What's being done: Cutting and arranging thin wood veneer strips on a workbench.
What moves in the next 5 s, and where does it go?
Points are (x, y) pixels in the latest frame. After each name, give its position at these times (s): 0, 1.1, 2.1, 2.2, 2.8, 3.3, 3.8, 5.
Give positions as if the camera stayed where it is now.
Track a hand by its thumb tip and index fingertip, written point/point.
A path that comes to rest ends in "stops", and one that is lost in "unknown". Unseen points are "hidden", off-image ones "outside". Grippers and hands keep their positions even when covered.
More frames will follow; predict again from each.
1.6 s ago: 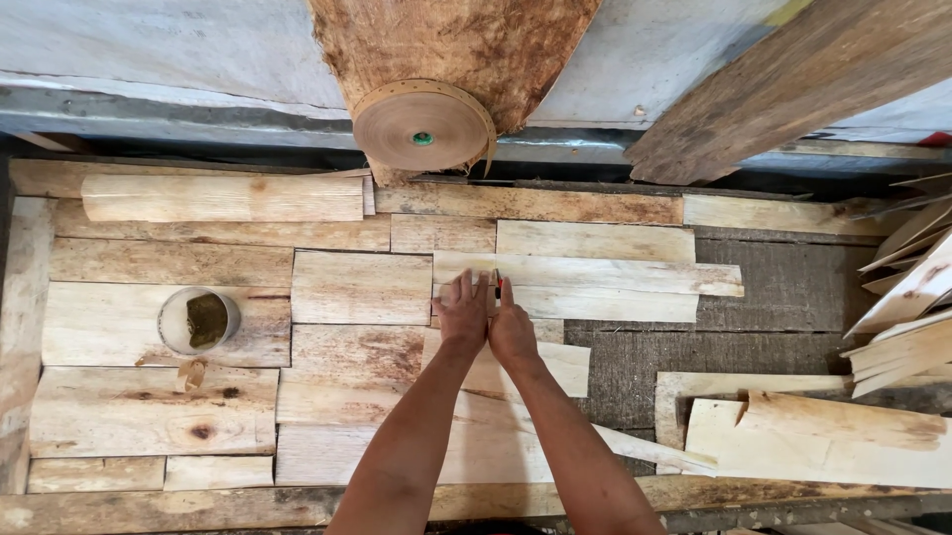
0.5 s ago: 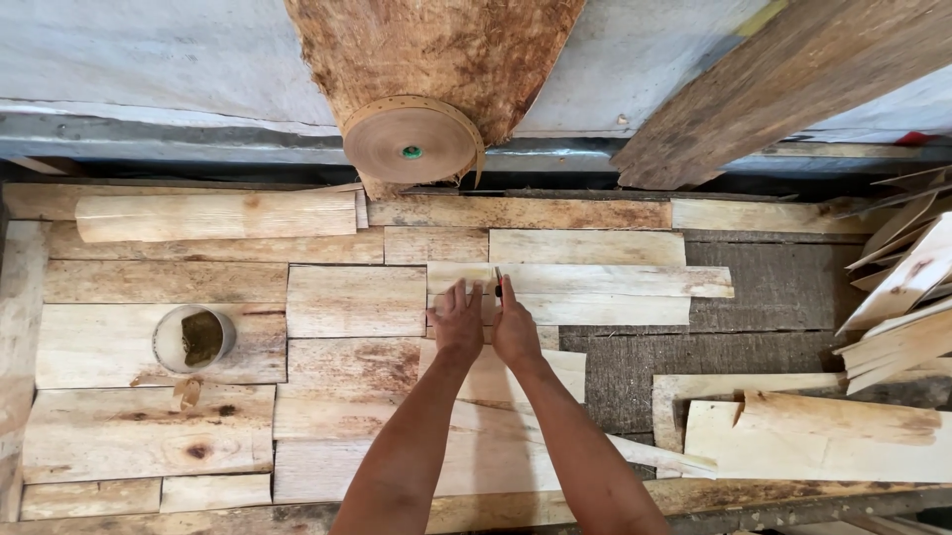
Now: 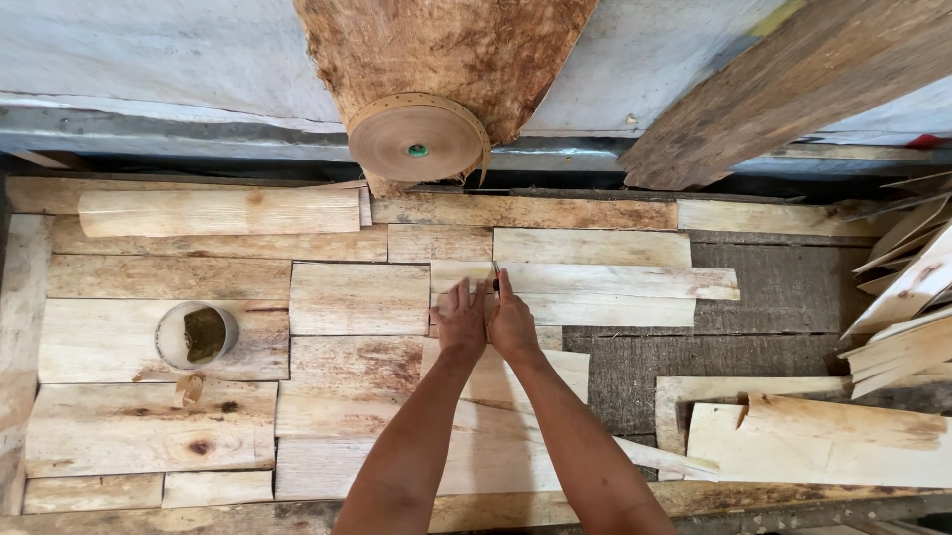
red utility knife: (497, 282) (495, 291) (498, 283) (498, 283) (496, 279) (494, 312) (496, 284) (507, 311)
right hand: (496, 306)/(506, 268) (490, 313)/(507, 276) (499, 307)/(507, 267) (498, 303)/(507, 267) (498, 304)/(505, 262) (499, 338)/(502, 296) (498, 306)/(504, 267) (507, 335)/(518, 297)

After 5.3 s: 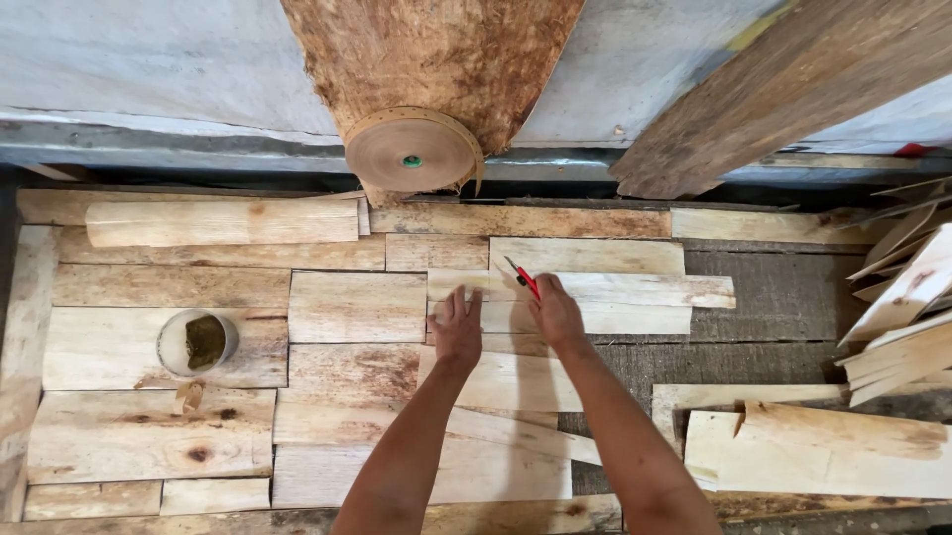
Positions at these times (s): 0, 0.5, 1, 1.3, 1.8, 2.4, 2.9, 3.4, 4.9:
red utility knife: (527, 281) (535, 276) (561, 354) (597, 370) (646, 356) (608, 372) stops
long pale veneer strip with a dark-stained end: (588, 288) (596, 284) (632, 358) (670, 374) (709, 362) (699, 369) stops
left hand: (478, 331)/(475, 290) (480, 326)/(473, 284) (491, 375)/(491, 353) (520, 395)/(525, 371) (571, 401)/(581, 368) (576, 406)/(587, 363) (572, 404)/(586, 361) (575, 409)/(585, 363) (580, 408)/(585, 363)
right hand: (530, 302)/(538, 280) (540, 298)/(545, 270) (566, 369)/(574, 361) (602, 381)/(608, 372) (650, 376)/(657, 352) (613, 394)/(618, 358) stops

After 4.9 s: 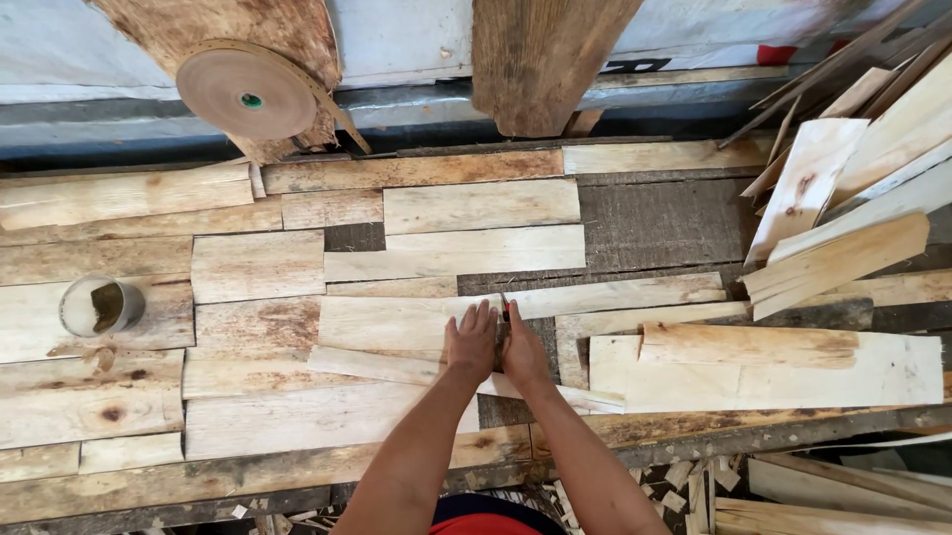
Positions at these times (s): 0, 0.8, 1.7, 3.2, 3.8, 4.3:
red utility knife: (506, 314) (500, 333) (501, 317) (517, 340) (504, 329) (527, 309)
long pale veneer strip with a dark-stained end: (595, 297) (590, 298) (589, 302) (603, 300) (614, 301) (614, 301)
left hand: (491, 351)/(494, 308) (486, 353)/(490, 309) (485, 355)/(488, 310) (480, 352)/(490, 308) (485, 352)/(491, 308) (480, 336)/(470, 307)
right hand: (506, 331)/(515, 297) (497, 366)/(515, 327) (500, 335)/(509, 303) (518, 365)/(526, 329) (510, 357)/(514, 322) (524, 318)/(526, 315)

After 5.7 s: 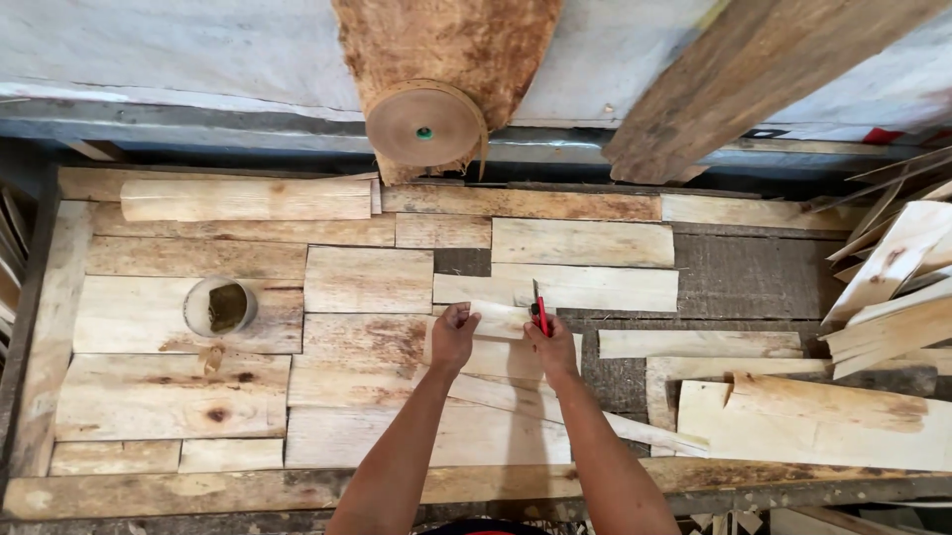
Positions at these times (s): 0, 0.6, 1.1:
red utility knife: (540, 312) (543, 275) (557, 268)
small rectangular veneer piece: (500, 321) (503, 277) (517, 266)
left hand: (479, 314)/(472, 309) (454, 314)/(452, 287) (453, 317)/(457, 289)
right hand: (527, 323)/(530, 321) (529, 284)/(532, 284) (542, 274)/(548, 275)

